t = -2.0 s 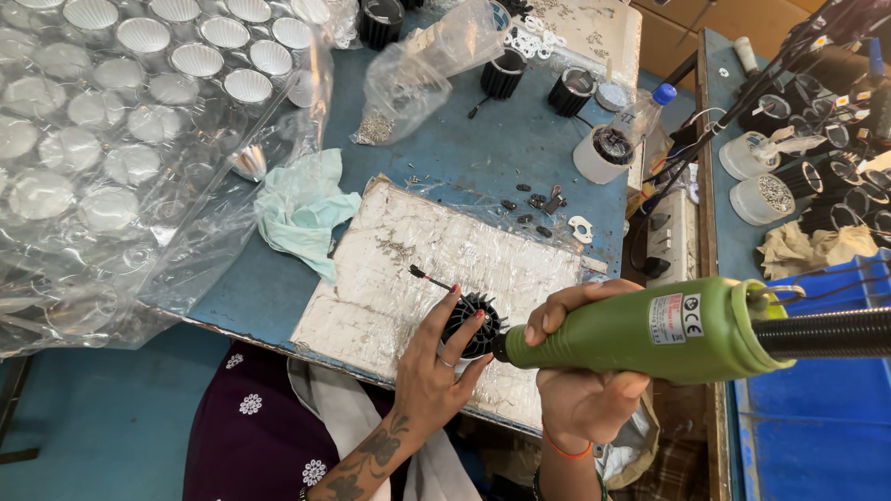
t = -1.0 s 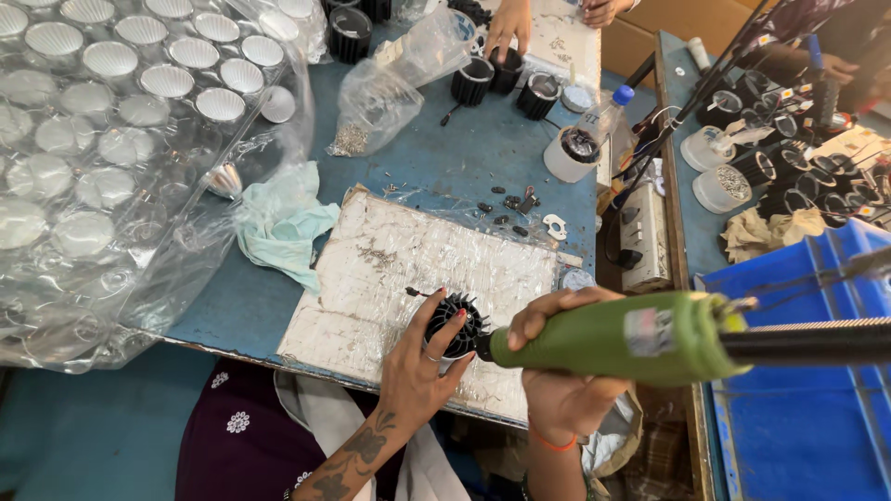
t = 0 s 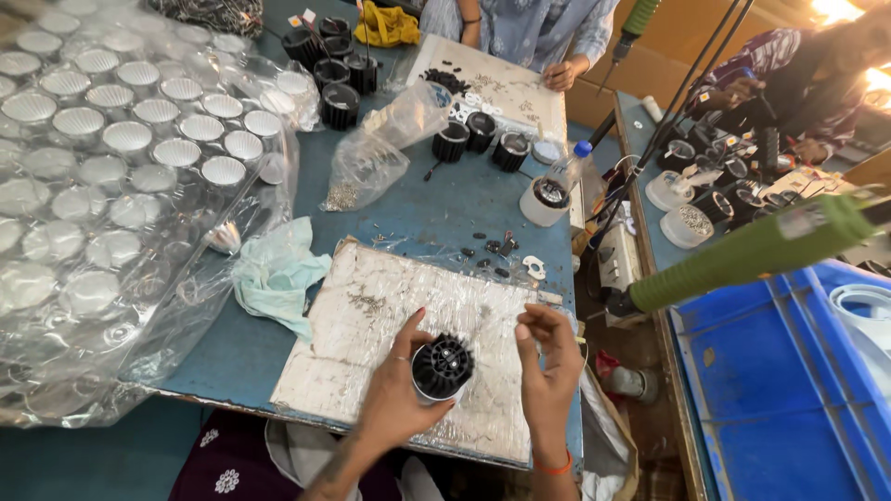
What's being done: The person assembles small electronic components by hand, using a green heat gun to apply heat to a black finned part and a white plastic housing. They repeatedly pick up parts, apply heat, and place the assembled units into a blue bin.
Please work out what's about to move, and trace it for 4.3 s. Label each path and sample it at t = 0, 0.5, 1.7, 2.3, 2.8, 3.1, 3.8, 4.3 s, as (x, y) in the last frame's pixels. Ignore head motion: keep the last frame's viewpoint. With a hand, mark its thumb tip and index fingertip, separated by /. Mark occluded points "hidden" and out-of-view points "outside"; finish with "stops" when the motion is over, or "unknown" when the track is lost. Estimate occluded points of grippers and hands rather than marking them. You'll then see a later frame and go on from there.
green electric screwdriver: (745, 253) (745, 253) (745, 253) (745, 253) (745, 253) (745, 253) (714, 295) (719, 288)
left hand: (457, 401)/(420, 309) (451, 400)/(434, 302) (441, 397)/(447, 344) (462, 395)/(451, 343) (466, 391)/(455, 332) (464, 417)/(449, 340) (384, 322)/(376, 318) (370, 304)/(366, 302)
right hand: (520, 328)/(529, 309) (484, 366)/(479, 339) (442, 399)/(441, 377) (460, 332)/(461, 331) (460, 343)/(468, 322) (475, 381)/(486, 346) (734, 308)/(740, 263) (796, 320)/(752, 263)

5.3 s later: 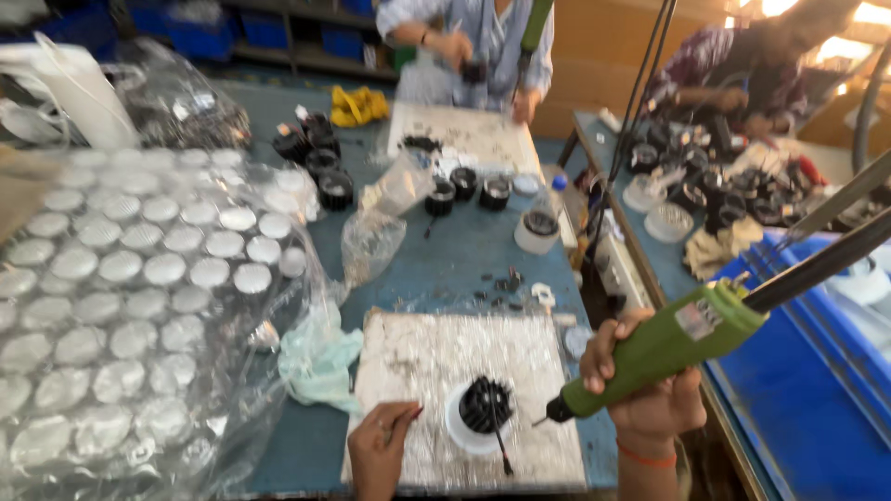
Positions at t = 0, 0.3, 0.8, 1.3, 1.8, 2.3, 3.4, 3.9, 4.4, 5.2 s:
green electric screwdriver: (660, 348) (703, 387) (682, 434) (661, 423) (657, 426) (652, 428) (585, 419) (597, 432) (591, 428) (582, 438)
black finned heat sink with white lamp housing: (482, 411) (482, 411) (482, 411) (482, 411) (482, 411) (482, 411) (488, 407) (489, 407) (498, 408) (500, 411)
left hand: (410, 410)/(408, 405) (411, 417)/(409, 407) (485, 477)/(467, 474) (487, 474)/(476, 472) (496, 474)/(481, 469) (496, 460)/(465, 425) (497, 430)/(451, 387) (502, 434)/(453, 386) (500, 439)/(467, 373) (500, 440)/(464, 382)
right hand: (700, 373)/(620, 336) (754, 421)/(659, 381) (733, 484)/(633, 422) (738, 472)/(620, 416) (741, 475)/(620, 415) (701, 460)/(630, 408) (626, 408)/(608, 408) (635, 420)/(621, 406) (631, 416)/(606, 412) (590, 417)/(593, 408)

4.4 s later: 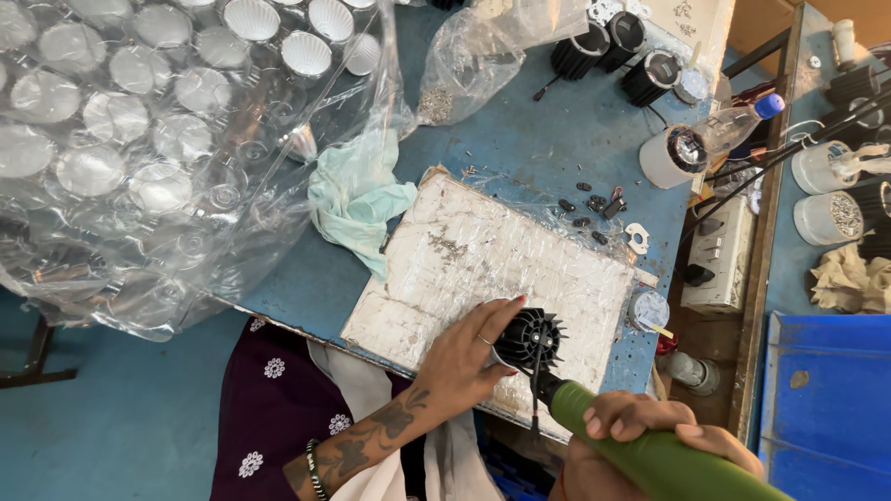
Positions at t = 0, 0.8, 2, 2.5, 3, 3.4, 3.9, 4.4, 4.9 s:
green electric screwdriver: (654, 456) (641, 463) (690, 476) (694, 482) (678, 468) (674, 476) outside outside outside
black finned heat sink with white lamp housing: (525, 340) (525, 341) (523, 340) (523, 340) (524, 340) (523, 340) (513, 343) (498, 373) (491, 376)
left hand: (517, 376)/(518, 298) (514, 374)/(507, 302) (521, 378)/(506, 303) (522, 379)/(505, 305) (521, 377)/(505, 305) (519, 380)/(502, 307) (533, 380)/(512, 295) (452, 338)/(484, 331) (448, 343)/(480, 336)
right hand: (712, 471)/(678, 445) (663, 449)/(668, 436) outside/(696, 441) outside/(704, 441) (683, 499)/(677, 428) outside/(653, 426) outside (443, 455)/(497, 403) (438, 466)/(485, 397)

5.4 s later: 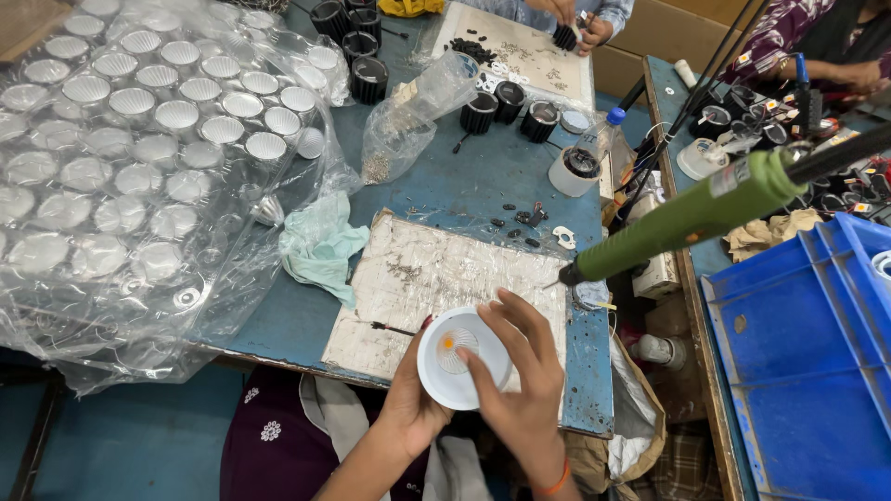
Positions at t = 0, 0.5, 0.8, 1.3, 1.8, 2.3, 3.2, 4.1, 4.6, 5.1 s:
green electric screwdriver: (682, 218) (682, 218) (682, 218) (682, 218) (682, 218) (708, 208) (658, 334) (633, 348) (620, 335) (619, 343)
black finned heat sink with white lamp housing: (464, 359) (466, 366) (457, 354) (458, 351) (468, 327) (483, 325) (475, 331) stops
left hand: (425, 332)/(454, 328) (432, 335)/(460, 334) (422, 331)/(454, 327) (421, 324)/(454, 323) (487, 350)/(477, 291) (503, 357)/(506, 311) (479, 302)/(496, 313) stops
right hand: (461, 360)/(476, 321) (490, 302)/(485, 295) (524, 295)/(543, 259) (538, 306)/(545, 295) (654, 254)/(749, 213) (680, 232)/(660, 193) (694, 373)/(607, 320) (644, 385)/(585, 316) (630, 373)/(574, 310) (630, 380)/(570, 313)

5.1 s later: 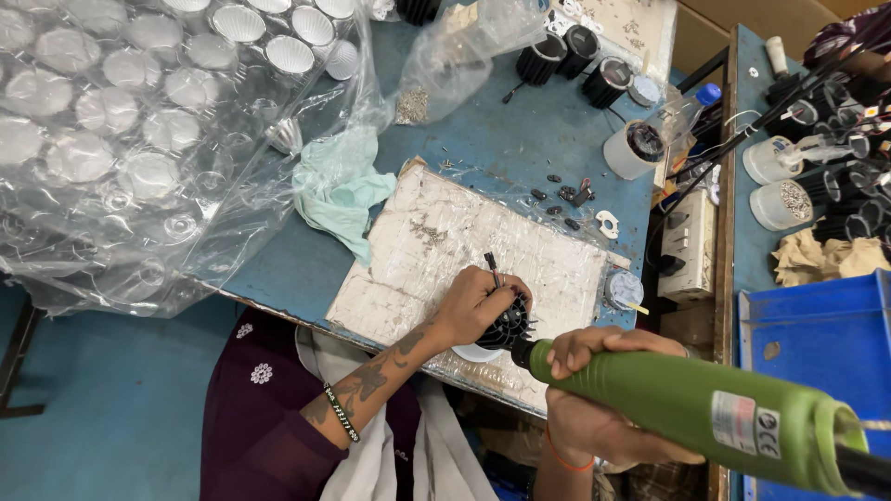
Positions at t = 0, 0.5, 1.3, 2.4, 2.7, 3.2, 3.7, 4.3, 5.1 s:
green electric screwdriver: (685, 404) (678, 385) (695, 413) (802, 415) (772, 414) (710, 403) (679, 408) (698, 415) (700, 387)
black finned heat sink with white lamp housing: (497, 323) (495, 326) (503, 326) (498, 315) (504, 319) (513, 325) stops
left hand: (509, 292)/(523, 307) (510, 292)/(522, 307) (512, 296)/(528, 308) (493, 369)/(486, 254) (500, 366)/(500, 262) (515, 366)/(532, 294) stops
right hand: (696, 458)/(621, 342) (697, 452)/(613, 338) (693, 430)/(622, 357) (853, 491)/(733, 389) (809, 484)/(701, 375) (724, 466)/(644, 354) (685, 472)/(624, 350) (701, 477)/(643, 353) (715, 456)/(640, 345)

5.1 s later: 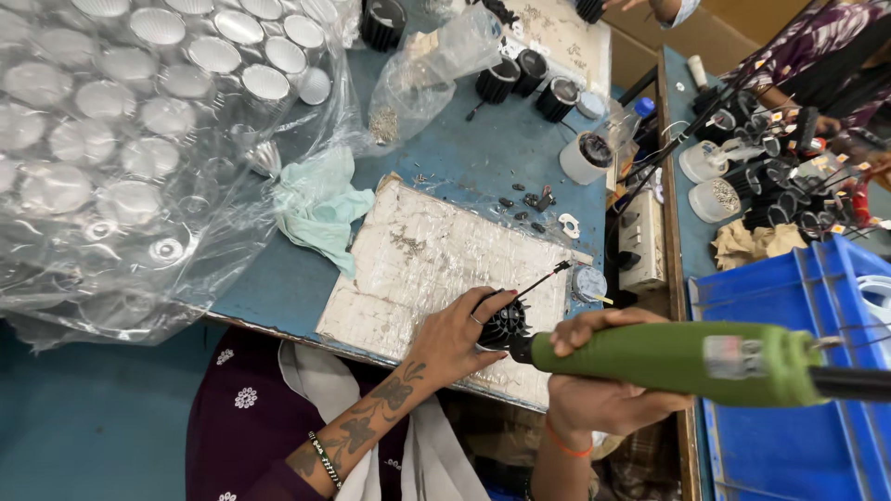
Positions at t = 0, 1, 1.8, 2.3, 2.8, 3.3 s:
green electric screwdriver: (668, 358) (662, 368) (660, 365) (665, 383) (721, 376) (713, 419)
left hand: (502, 358)/(510, 289) (503, 360)/(514, 290) (503, 358)/(513, 288) (504, 355)/(516, 289) (503, 367)/(511, 287) (504, 424)/(508, 394)
right hand: (686, 413)/(614, 326) (682, 410)/(613, 328) (677, 412)/(612, 327) (675, 442)/(603, 334) (757, 442)/(659, 356) (765, 480)/(644, 388)

